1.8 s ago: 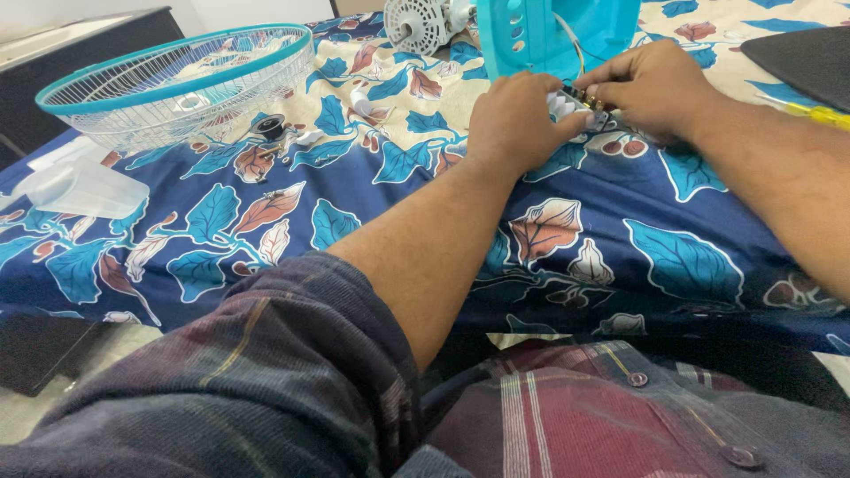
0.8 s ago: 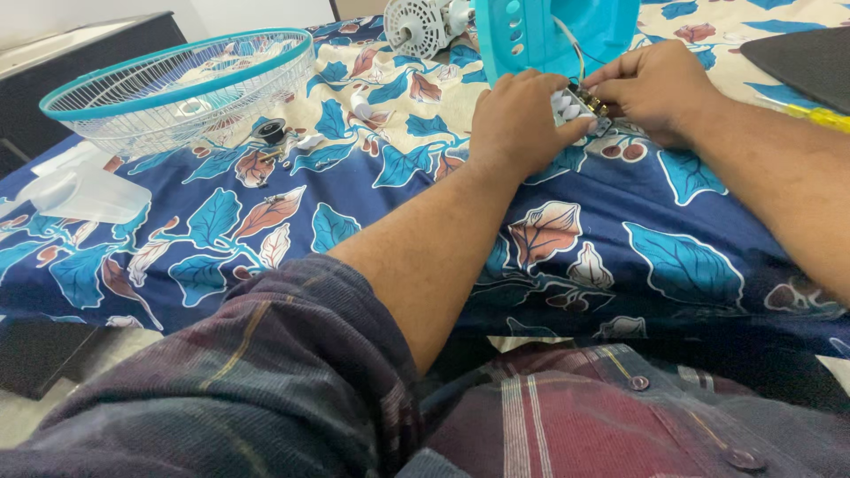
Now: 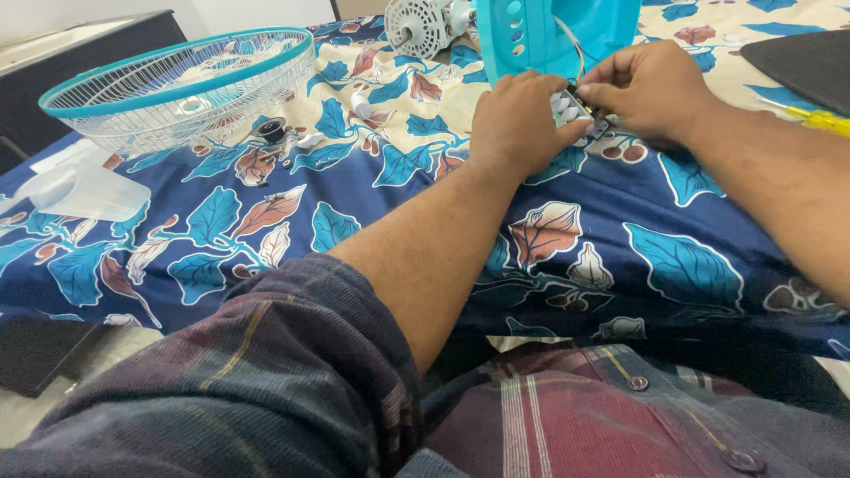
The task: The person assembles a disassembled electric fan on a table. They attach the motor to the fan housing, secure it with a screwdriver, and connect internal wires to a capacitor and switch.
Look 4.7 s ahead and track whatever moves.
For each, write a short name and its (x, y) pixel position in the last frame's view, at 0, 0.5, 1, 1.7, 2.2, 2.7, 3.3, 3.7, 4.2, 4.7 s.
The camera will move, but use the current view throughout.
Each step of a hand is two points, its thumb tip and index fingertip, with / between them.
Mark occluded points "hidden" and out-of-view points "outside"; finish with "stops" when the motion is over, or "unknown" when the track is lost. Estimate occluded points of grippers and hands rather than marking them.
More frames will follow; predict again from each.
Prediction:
push-button switch block: (578, 108) (581, 106) (581, 107) (573, 107) (575, 106) (572, 104) (573, 104) (573, 107) (565, 102) (562, 116)
left hand: (586, 127)/(563, 83) (588, 130)/(570, 82) (586, 130)/(566, 82) (584, 129)/(565, 84) (583, 127)/(566, 76) (581, 127)/(564, 76) (580, 125)/(558, 79) (582, 126)/(563, 79) (575, 122)/(552, 77) (571, 129)/(539, 99)
right hand: (586, 96)/(588, 89) (597, 77)/(593, 74) (600, 77)/(600, 66) (586, 97)/(589, 75) (585, 83)/(592, 61) (583, 88)/(595, 67) (585, 84)/(588, 65) (581, 87)/(600, 57) (600, 84)/(596, 90) (600, 90)/(599, 93)

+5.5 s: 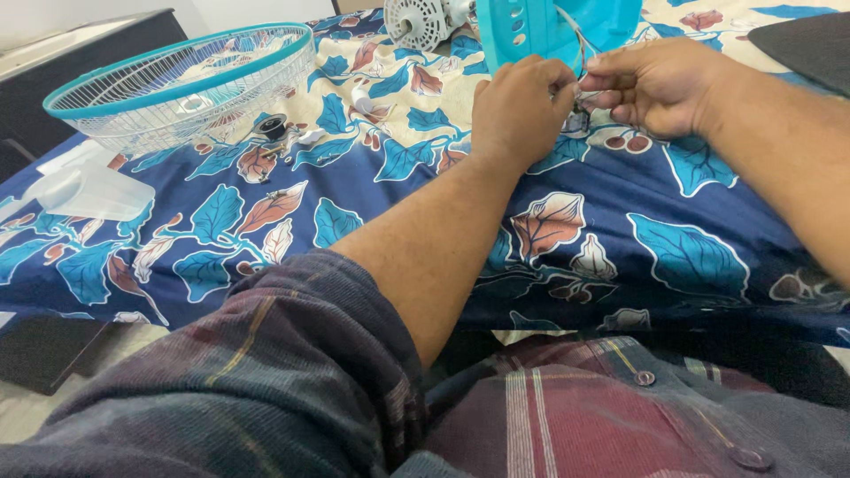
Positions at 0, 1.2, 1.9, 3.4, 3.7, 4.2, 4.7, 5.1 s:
push-button switch block: (571, 106) (564, 100) (562, 99) (534, 115) stops
bundle of thin fan wires: (583, 46) (585, 40) (585, 41) (552, 60) (553, 51) stops
left hand: (572, 86)/(568, 85) (574, 124)/(543, 100) (570, 124)/(545, 85) (535, 113)/(523, 111) (536, 115)/(523, 112) (531, 115)/(531, 105) stops
right hand: (594, 58)/(590, 74) (595, 83)/(591, 83) (594, 80)/(591, 83) (545, 92)/(542, 97) (547, 92)/(545, 98) (542, 93)/(544, 99) (543, 95)/(541, 94) (544, 93)/(543, 91)

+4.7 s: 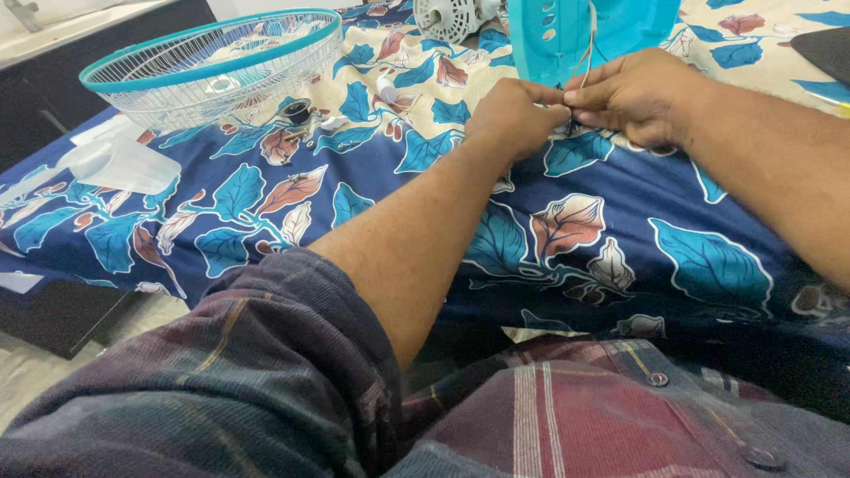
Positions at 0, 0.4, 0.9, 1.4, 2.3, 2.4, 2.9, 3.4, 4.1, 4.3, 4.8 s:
push-button switch block: (568, 110) (568, 111) (569, 111) (570, 109) (564, 107) (565, 106) (567, 106) (572, 105) (579, 95) (588, 95) (576, 108)
bundle of thin fan wires: (590, 50) (591, 50) (591, 51) (592, 49) (595, 52) (598, 52) (603, 51) (604, 51) (612, 50) (609, 50) (608, 60)
left hand: (565, 114)/(562, 103) (564, 115)/(565, 102) (567, 116)/(564, 102) (566, 116)/(563, 104) (571, 123)/(544, 97) (572, 122)/(542, 98) (579, 122)/(541, 104) (582, 121)/(544, 102) (592, 118)/(559, 88) (593, 114)/(562, 93) (588, 133)/(554, 87)
right hand: (575, 94)/(572, 94) (576, 93)/(574, 90) (578, 83)/(574, 88) (574, 93)/(578, 87) (619, 82)/(622, 55) (623, 77)/(620, 65) (634, 71)/(631, 82) (618, 81)/(623, 72) (627, 76)/(635, 83) (624, 79)/(628, 80) (612, 100)/(611, 108)

